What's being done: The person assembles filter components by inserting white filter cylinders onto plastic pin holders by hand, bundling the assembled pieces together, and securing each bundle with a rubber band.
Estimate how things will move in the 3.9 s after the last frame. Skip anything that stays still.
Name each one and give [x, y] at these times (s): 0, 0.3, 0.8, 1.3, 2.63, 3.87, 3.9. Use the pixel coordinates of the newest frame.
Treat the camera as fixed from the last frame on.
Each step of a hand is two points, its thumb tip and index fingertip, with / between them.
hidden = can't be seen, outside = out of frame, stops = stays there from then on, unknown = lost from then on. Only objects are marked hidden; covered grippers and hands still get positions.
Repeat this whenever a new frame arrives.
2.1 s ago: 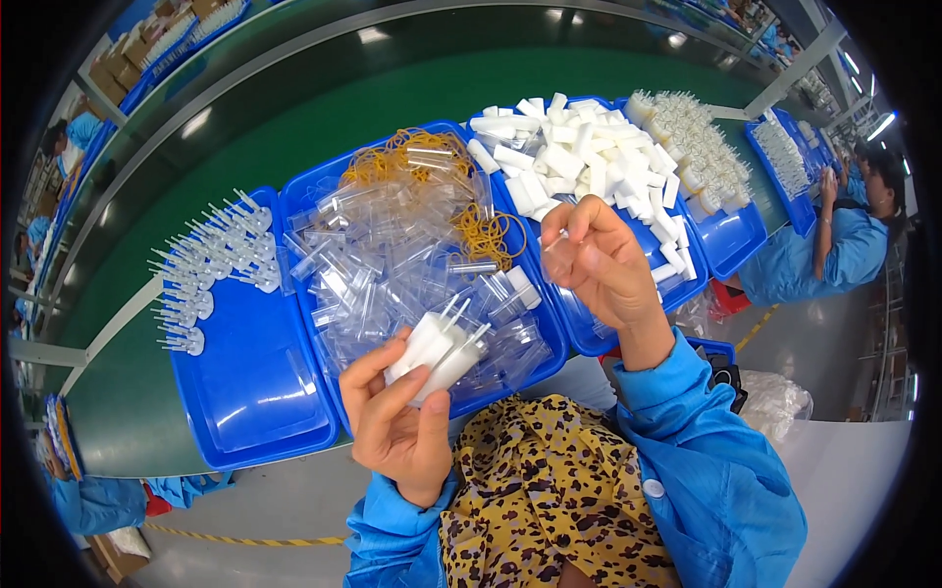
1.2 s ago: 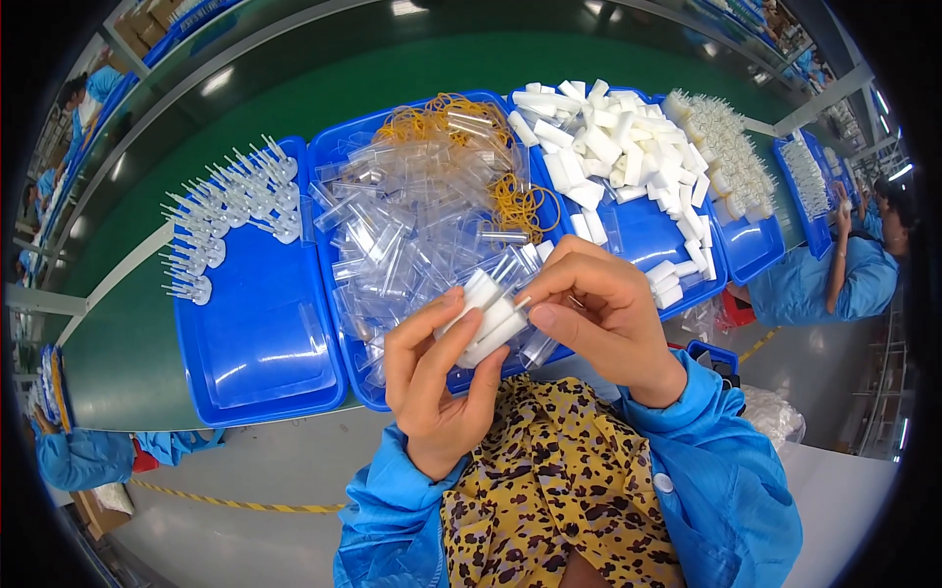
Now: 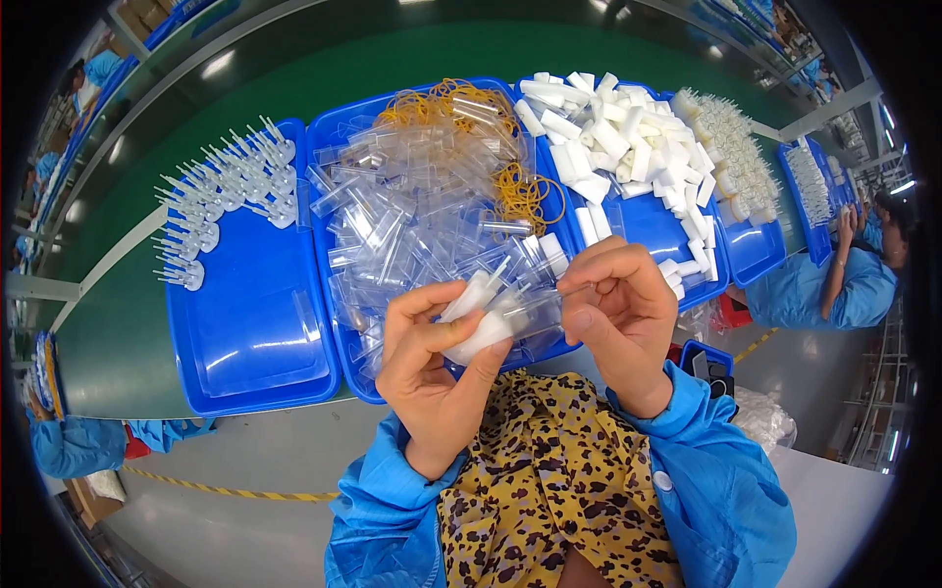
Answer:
pin holder with white filter pieces: [480, 318] [478, 322] [484, 322] [498, 309] [459, 314] [489, 322] [489, 323]
clear plastic sleeve: [536, 309] [539, 311] [533, 293] [506, 298] hidden hidden hidden
clear plastic sleeve: hidden hidden hidden hidden [556, 191] [543, 321] [543, 322]
left hand: [506, 342]/[484, 321] [506, 343]/[488, 321] [503, 347]/[493, 315] [512, 342]/[477, 311] [463, 346]/[444, 342] [507, 348]/[495, 319] [508, 349]/[498, 322]
right hand: [565, 321]/[577, 278] [549, 329]/[572, 285] [545, 302]/[546, 258] [498, 346]/[525, 245] [588, 185]/[568, 172] [548, 327]/[540, 314] [548, 326]/[542, 314]

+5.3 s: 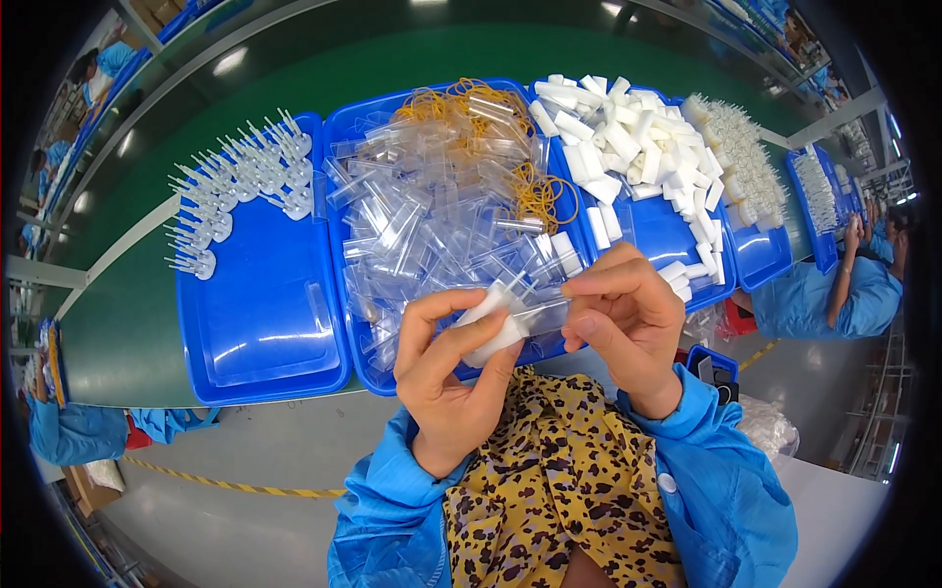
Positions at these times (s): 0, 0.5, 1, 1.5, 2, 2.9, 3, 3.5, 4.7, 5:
pin holder with white filter pieces: [493, 323] [512, 322] [515, 305] [494, 308] [456, 298] [488, 301] [496, 300] [518, 292] [530, 308] [528, 308]
clear plastic sleeve: [542, 313] [543, 281] [530, 298] [502, 306] hidden hidden hidden hidden hidden hidden
clear plastic sleeve: hidden hidden hidden hidden [505, 181] [559, 296] [575, 282] [581, 298] [580, 286] [574, 283]
left hand: [512, 342]/[501, 316] [523, 350]/[518, 304] [530, 338]/[509, 314] [518, 343]/[470, 305] [455, 334]/[447, 301] [498, 332]/[469, 295] [508, 330]/[486, 290] [534, 318]/[522, 278] [538, 318]/[526, 285] [541, 324]/[535, 291]
right hand: [573, 322]/[573, 285] [542, 307]/[573, 221] [510, 353]/[545, 236] [519, 322]/[528, 261] [515, 193]/[518, 174] [551, 301]/[519, 263] [562, 291]/[530, 260] [592, 294]/[568, 282] [594, 302]/[591, 254] [588, 299]/[584, 252]

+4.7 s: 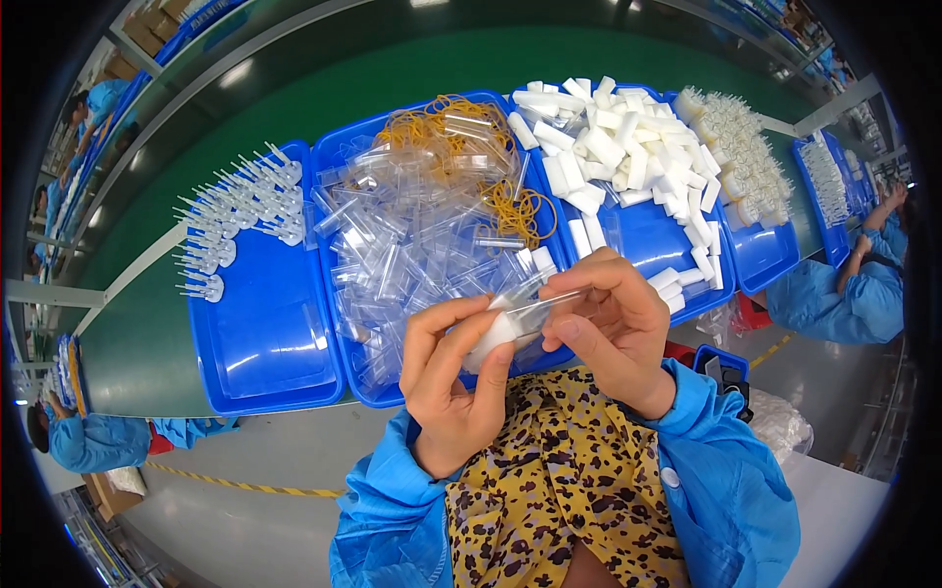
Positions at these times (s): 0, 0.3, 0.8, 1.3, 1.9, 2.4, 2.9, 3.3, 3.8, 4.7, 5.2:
pin holder with white filter pieces: [497, 332] [496, 332] [515, 317] [514, 316] [524, 326] [519, 343] [515, 343] [493, 335] [447, 328] [440, 328] [461, 327]
clear plastic sleeve: [542, 313] [538, 309] [528, 290] [518, 309] hidden hidden hidden hidden hidden hidden hidden
left hand: [507, 341]/[493, 311] [511, 347]/[501, 316] [524, 350]/[503, 300] [531, 356]/[482, 296] [540, 376]/[493, 279] [529, 377]/[492, 303] [519, 373]/[489, 300] [506, 389]/[447, 280] [412, 346]/[425, 273] [408, 340]/[424, 276] [423, 349]/[448, 293]
right hand: [557, 327]/[553, 280] [554, 324]/[546, 279] [500, 365]/[550, 217] [515, 350]/[537, 258] [536, 380]/[521, 264] [536, 399]/[507, 293] [530, 400]/[507, 302] [516, 374]/[518, 268] [534, 272]/[501, 213] [512, 105]/[505, 112] [499, 352]/[466, 272]

